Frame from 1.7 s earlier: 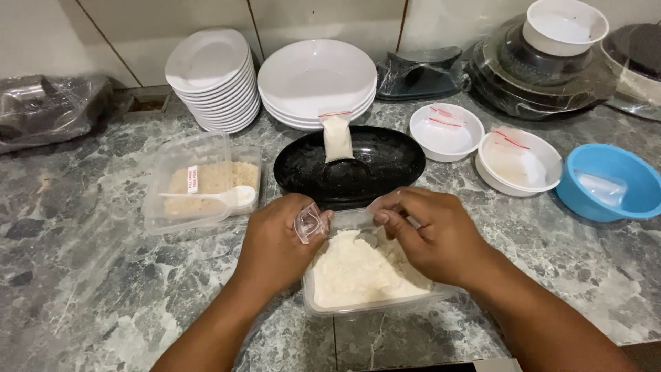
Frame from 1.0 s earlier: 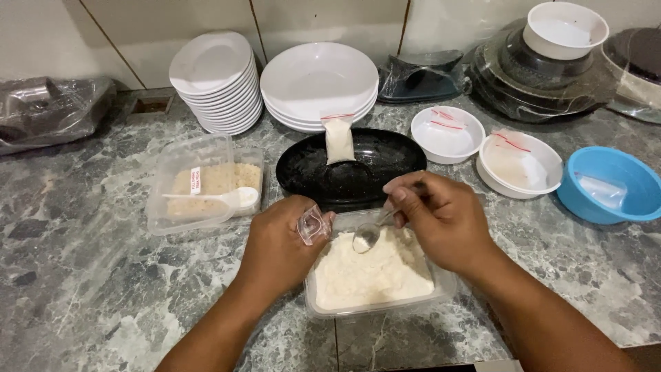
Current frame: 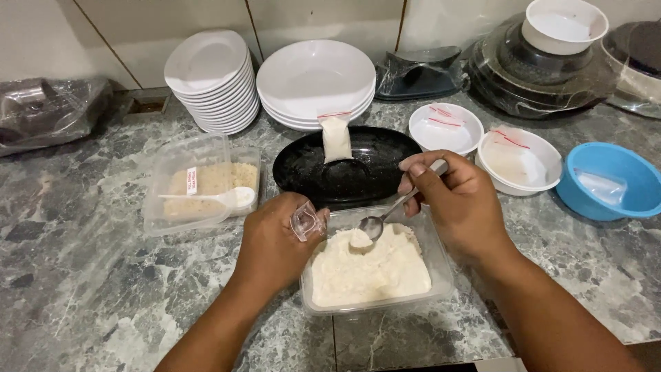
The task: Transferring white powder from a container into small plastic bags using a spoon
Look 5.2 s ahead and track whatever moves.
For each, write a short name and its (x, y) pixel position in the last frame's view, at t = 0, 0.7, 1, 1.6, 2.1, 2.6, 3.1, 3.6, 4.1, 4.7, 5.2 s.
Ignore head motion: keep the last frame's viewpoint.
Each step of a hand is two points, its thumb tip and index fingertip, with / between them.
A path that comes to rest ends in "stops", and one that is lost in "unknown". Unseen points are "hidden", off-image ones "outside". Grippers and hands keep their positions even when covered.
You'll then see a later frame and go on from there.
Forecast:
metal spoon: (397, 206) (394, 205) (398, 205) (369, 207) (379, 204) (358, 237) stops
small clear zip bag: (306, 222) (304, 220) (315, 229) (320, 229) (306, 224) (282, 213) (282, 191) (281, 196) (279, 201) (289, 220) (297, 222)
left hand: (328, 218)/(309, 216) (325, 213)/(310, 210) (330, 228)/(317, 221) (333, 240)/(324, 215) (328, 226)/(317, 207) (311, 204)/(293, 201) (313, 212)/(257, 161) (317, 217)/(264, 162) (292, 214)/(293, 197) (294, 222)/(303, 210) (308, 233)/(307, 222)
right hand: (416, 168)/(405, 164) (414, 166)/(402, 166) (432, 161)/(420, 161) (396, 186)/(389, 182) (436, 199)/(423, 190) (345, 205)/(342, 161) (291, 178)/(281, 175) (281, 193)/(305, 207) (280, 221)/(296, 215) (293, 265)/(307, 247) (287, 281)/(312, 256)

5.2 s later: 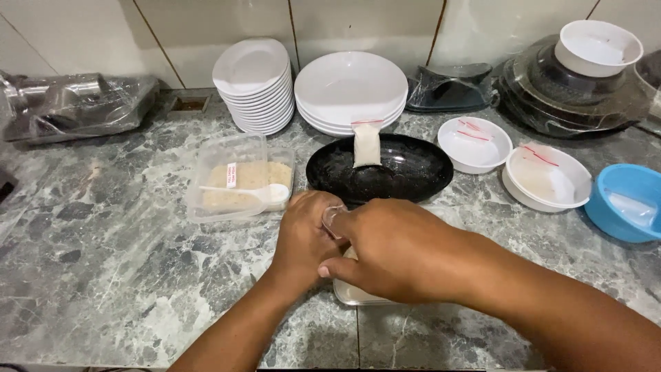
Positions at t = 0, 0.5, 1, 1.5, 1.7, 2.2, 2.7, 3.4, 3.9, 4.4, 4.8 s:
metal spoon: (390, 238) (390, 238) (390, 238) (382, 236) (385, 236) (378, 249) (421, 250) (439, 222) (402, 258) (411, 232) (412, 227)
left hand: (340, 231)/(340, 220) (357, 228)/(351, 211) (359, 218)/(342, 213) (359, 214)/(341, 214) (360, 213)/(342, 211) (356, 214)/(342, 216) (356, 216)/(341, 215) (356, 216)/(341, 217) (354, 217)/(341, 218) (356, 216)/(341, 218) (360, 218)/(345, 218)
right hand: (324, 272)/(346, 251) (351, 221)/(340, 211) (389, 218)/(378, 222) (393, 242)/(382, 244) (402, 251)/(391, 246) (399, 256)/(382, 248) (437, 234)/(424, 246) (447, 215)/(438, 216) (407, 254)/(392, 255) (414, 222)/(406, 226) (418, 209)/(408, 212)

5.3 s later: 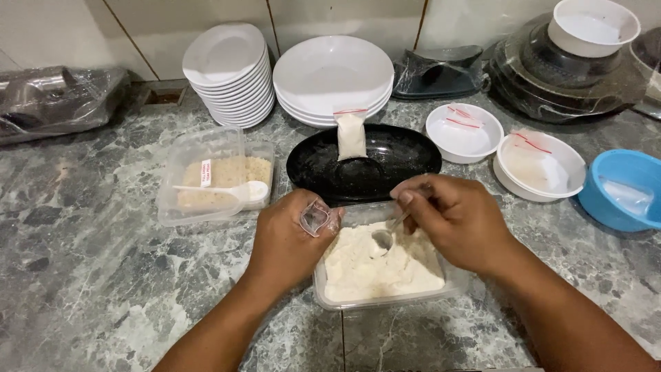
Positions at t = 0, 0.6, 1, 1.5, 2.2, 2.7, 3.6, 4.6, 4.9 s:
metal spoon: (399, 221) (402, 216) (409, 212) (401, 199) (389, 201) (393, 216) (390, 221) (390, 199) (352, 212)
left hand: (344, 213)/(325, 212) (340, 218)/(327, 215) (340, 219)/(326, 216) (338, 234)/(332, 216) (327, 206)/(319, 209) (337, 224)/(328, 217) (338, 221)/(326, 216) (328, 230)/(329, 215) (336, 228)/(330, 217)
right hand: (411, 196)/(398, 192) (409, 194)/(399, 196) (426, 175)/(412, 174) (442, 163)/(431, 165) (446, 199)/(431, 191) (409, 199)/(398, 190) (397, 201)/(386, 198) (433, 170)/(422, 170) (369, 221)/(357, 226)

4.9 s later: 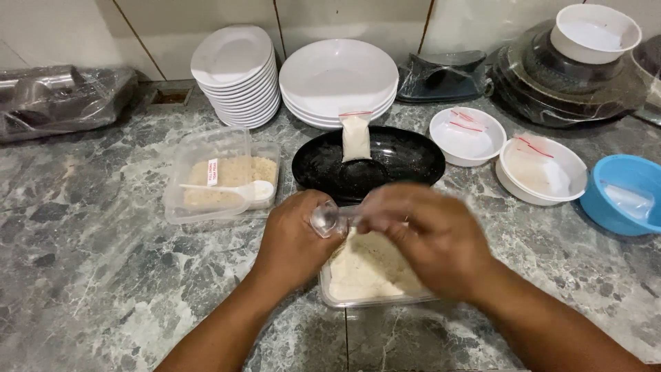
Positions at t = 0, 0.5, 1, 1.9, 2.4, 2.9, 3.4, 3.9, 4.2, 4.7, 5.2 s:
metal spoon: (357, 212) (410, 213) (392, 226) (393, 225) (395, 222) (408, 213) (399, 200) (349, 223) (408, 214) (393, 226) (393, 227)
small clear zip bag: (325, 219) (295, 204) (322, 219) (322, 220) (322, 219) (323, 219) (324, 219) (327, 222) (293, 203) (323, 219) (321, 215)
left hand: (339, 228)/(334, 217) (326, 201)/(315, 205) (344, 222)/(335, 219) (343, 221)/(334, 219) (344, 220)/(333, 217) (343, 221)/(334, 217) (334, 231)/(333, 216) (337, 233)/(335, 215) (326, 196)/(312, 206) (347, 222)/(335, 219) (345, 218)/(333, 211)
right hand: (374, 221)/(362, 225) (441, 193)/(427, 184) (400, 209)/(389, 207) (400, 210)/(387, 206) (403, 201)/(391, 197) (432, 176)/(416, 178) (440, 173)/(427, 174) (368, 249)/(354, 238) (444, 197)/(429, 187) (399, 213)/(387, 209) (401, 208)/(390, 206)

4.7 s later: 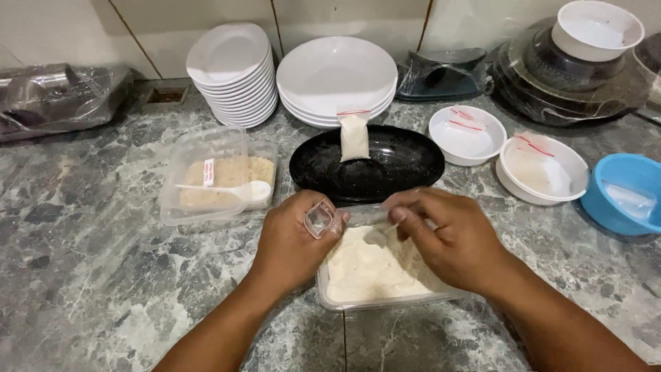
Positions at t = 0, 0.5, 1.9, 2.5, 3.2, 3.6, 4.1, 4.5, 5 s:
metal spoon: (391, 226) (392, 227) (395, 223) (420, 203) (356, 216) (412, 215) (395, 230) (393, 236) (391, 235)
right hand: (398, 214)/(386, 209) (400, 208)/(388, 206) (404, 202)/(394, 198) (459, 165)/(442, 161) (372, 225)/(358, 217) (443, 196)/(430, 184) (399, 216)/(389, 213) (395, 222)/(386, 220) (392, 220)/(384, 218)

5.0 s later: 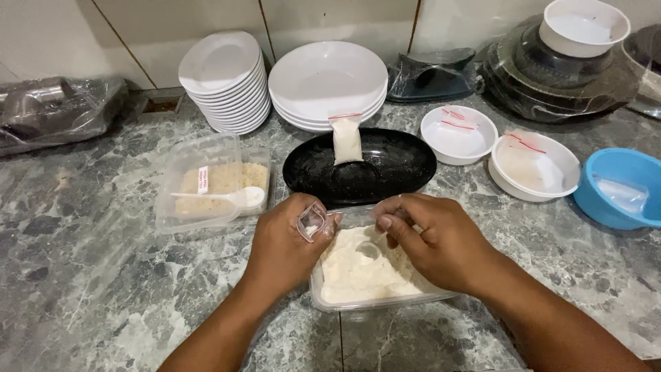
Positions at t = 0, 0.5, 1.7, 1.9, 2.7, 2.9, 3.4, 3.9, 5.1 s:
metal spoon: (383, 236) (382, 233) (384, 204) (365, 208) (378, 233) (379, 231) (378, 233) (379, 236) (395, 217)
left hand: (335, 221)/(324, 219) (337, 221)/(323, 215) (331, 235)/(326, 215) (332, 238)/(327, 214) (334, 227)/(325, 214) (336, 220)/(324, 218) stops
right hand: (383, 221)/(375, 219) (386, 213)/(375, 210) (425, 176)/(414, 173) (393, 195)/(384, 187) (386, 220)/(377, 219) (386, 217)/(376, 215) (386, 215)/(372, 214) (383, 215)/(374, 214) (421, 184)/(404, 179)

